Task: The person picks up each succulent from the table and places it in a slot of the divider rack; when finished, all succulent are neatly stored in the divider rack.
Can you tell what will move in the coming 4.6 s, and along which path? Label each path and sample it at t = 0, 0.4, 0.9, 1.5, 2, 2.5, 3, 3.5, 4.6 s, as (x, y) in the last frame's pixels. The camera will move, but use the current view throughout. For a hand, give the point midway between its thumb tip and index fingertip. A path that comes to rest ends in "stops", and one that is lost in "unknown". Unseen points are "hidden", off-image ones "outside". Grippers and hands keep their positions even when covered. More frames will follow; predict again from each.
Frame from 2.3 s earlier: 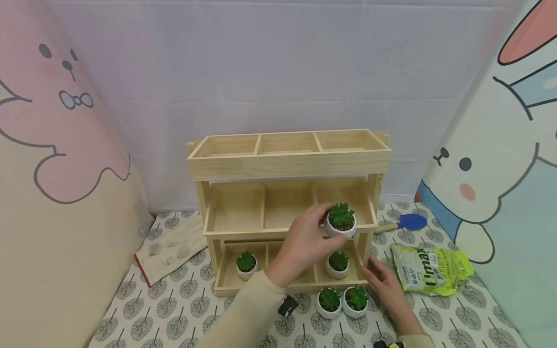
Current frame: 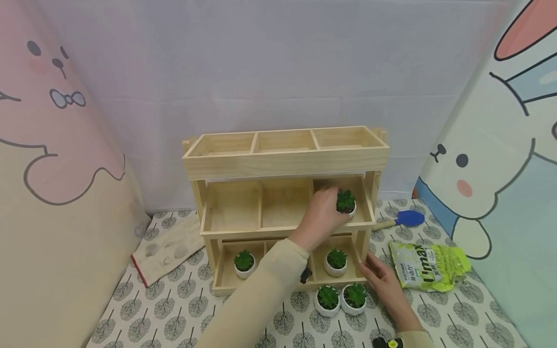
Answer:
left hand: (344, 203) (340, 204) (335, 214) (327, 245) (322, 274) (320, 292) (324, 298) (331, 302) (333, 306)

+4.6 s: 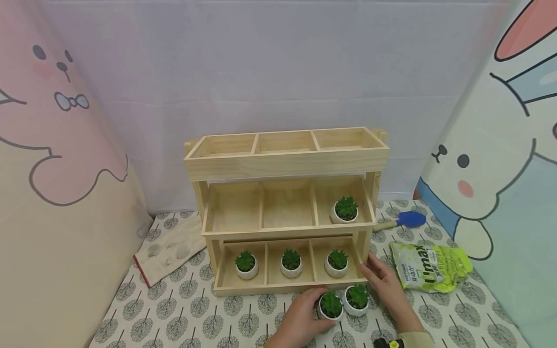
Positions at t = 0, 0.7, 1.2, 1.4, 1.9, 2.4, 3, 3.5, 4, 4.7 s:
succulent in white pot: (331, 307) (318, 301) (301, 282) (297, 273) (294, 249) (286, 220) (291, 210) (294, 207) (292, 208) (292, 213)
left hand: (333, 307) (320, 300) (304, 281) (298, 273) (295, 248) (290, 221) (291, 210) (294, 209) (293, 208) (288, 212)

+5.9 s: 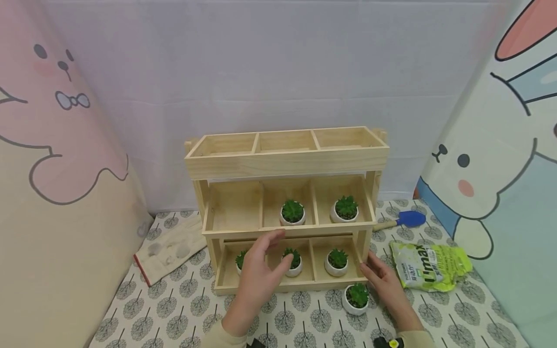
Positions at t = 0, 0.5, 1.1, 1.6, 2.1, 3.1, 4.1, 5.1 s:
succulent in white pot: (356, 300) (356, 300) (356, 300) (356, 300) (359, 300) (365, 304) (352, 308) (306, 281)
left hand: (289, 244) (308, 275) (334, 298) (345, 299) (355, 299) (368, 302) (354, 305) (307, 280)

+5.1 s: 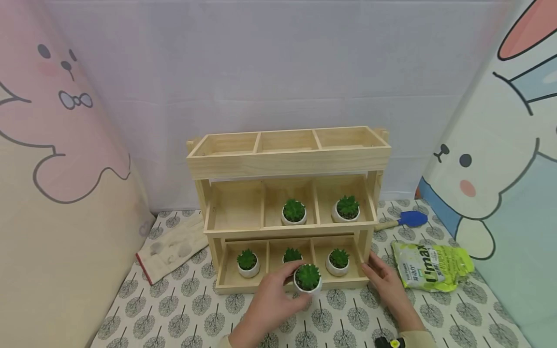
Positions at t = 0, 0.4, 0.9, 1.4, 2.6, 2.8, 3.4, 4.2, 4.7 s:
succulent in white pot: (307, 280) (281, 262) (260, 243) (239, 215) (238, 207) (238, 208) (237, 211) stops
left hand: (308, 280) (282, 262) (260, 243) (239, 215) (237, 207) (237, 207) (236, 208) (228, 215) (221, 249)

